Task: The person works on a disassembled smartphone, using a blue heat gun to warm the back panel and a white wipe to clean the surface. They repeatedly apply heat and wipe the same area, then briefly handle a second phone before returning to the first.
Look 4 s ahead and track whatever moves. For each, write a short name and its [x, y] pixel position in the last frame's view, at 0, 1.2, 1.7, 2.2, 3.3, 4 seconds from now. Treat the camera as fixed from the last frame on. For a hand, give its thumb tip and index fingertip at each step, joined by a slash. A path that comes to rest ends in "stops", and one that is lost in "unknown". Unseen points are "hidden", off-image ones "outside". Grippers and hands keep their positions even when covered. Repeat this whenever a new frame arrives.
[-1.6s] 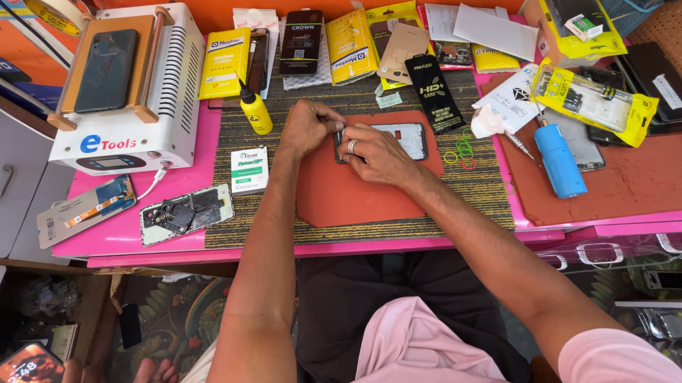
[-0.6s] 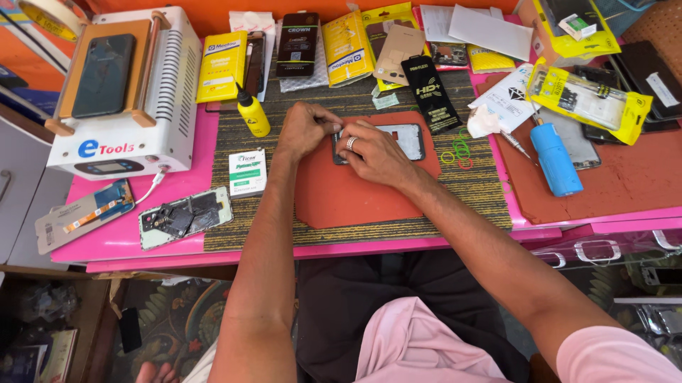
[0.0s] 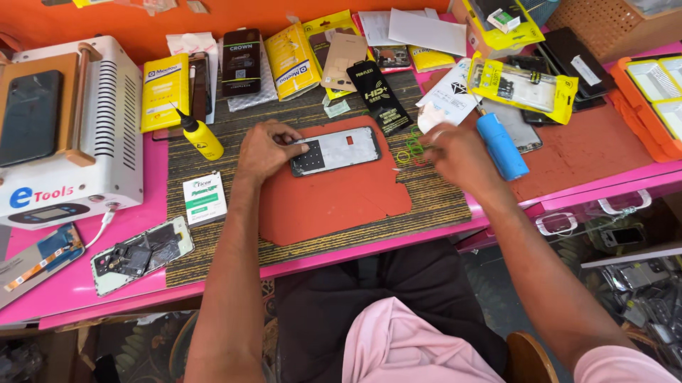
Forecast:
crumpled white wipe: [430, 118] [296, 170] [293, 174] [291, 178] [294, 176] [287, 148]
left hand: [303, 150]/[297, 137] [295, 148]/[292, 139] [295, 149]/[291, 139] [291, 150]/[291, 141] [288, 140]/[291, 134] [270, 123]/[287, 129]
right hand: [427, 150]/[421, 140] [300, 167]/[293, 165] [299, 171]/[291, 170] [298, 172]/[290, 176] [303, 174]/[293, 174] [287, 150]/[287, 145]

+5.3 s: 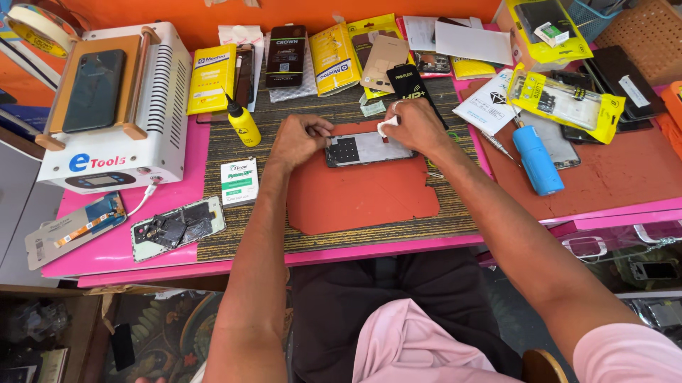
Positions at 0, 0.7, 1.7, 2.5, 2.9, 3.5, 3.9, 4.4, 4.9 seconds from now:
disassembled phone with silver and black panel: [369, 148] [367, 150] [367, 151] [365, 151] [364, 151] [365, 153] [368, 152] [366, 152] [356, 141]
crumpled white wipe: [386, 128] [404, 128] [416, 156] [403, 158] [379, 162] [361, 166] [351, 170] [384, 124] [404, 114]
left hand: [326, 144]/[329, 129] [334, 145]/[332, 137] [335, 146]/[333, 139] [334, 146]/[332, 138] [333, 147]/[331, 139] [333, 148]/[332, 141] [333, 147]/[332, 140] [331, 145]/[331, 140] [311, 120]/[321, 108]
right hand: [383, 128]/[388, 121] [406, 129]/[400, 125] [419, 155]/[414, 151] [406, 159]/[402, 160] [378, 164]/[377, 167] [370, 166]/[364, 169] [361, 169]/[354, 170] [394, 122]/[386, 118] [365, 163]/[362, 109]

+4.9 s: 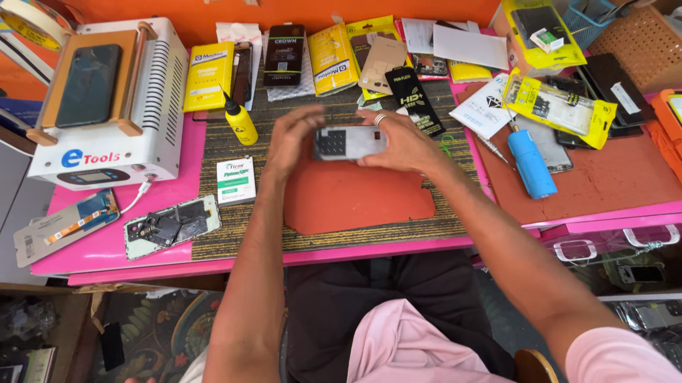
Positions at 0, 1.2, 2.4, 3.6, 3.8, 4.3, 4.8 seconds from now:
disassembled phone with silver and black panel: [355, 143] [339, 126] [347, 120] [357, 126] stops
left hand: [310, 121]/[319, 109] [316, 138]/[312, 94] [317, 122]/[325, 128] [351, 127]/[321, 79] [349, 129]/[319, 83] stops
right hand: [364, 164]/[361, 110] [343, 153]/[362, 106] [343, 151]/[372, 100] [367, 137]/[367, 109] [361, 142]/[365, 108] stops

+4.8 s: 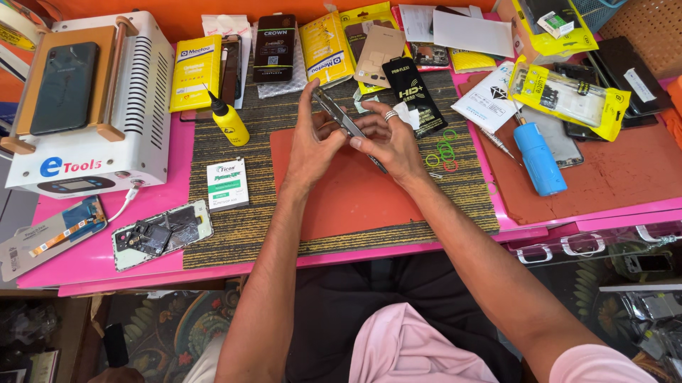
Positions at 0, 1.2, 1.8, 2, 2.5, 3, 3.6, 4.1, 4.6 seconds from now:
disassembled phone with silver and black panel: [348, 127] [347, 127] [342, 121] [337, 124] [327, 128] [332, 127] [337, 126] [333, 125] [332, 133]
left hand: [345, 129]/[313, 80] [341, 134]/[314, 82] [335, 140]/[306, 84] [324, 139]/[306, 89] [309, 130]/[308, 114] [294, 121]/[304, 116] [294, 118]/[307, 117] [292, 119]/[301, 115] [300, 123]/[300, 111]
right hand: [356, 143]/[363, 104] [353, 145]/[362, 105] [345, 151]/[363, 102] [336, 159]/[361, 100] [329, 161]/[349, 106] [333, 159]/[351, 105] [337, 158]/[355, 103] [335, 157]/[352, 105] [339, 161]/[355, 105]

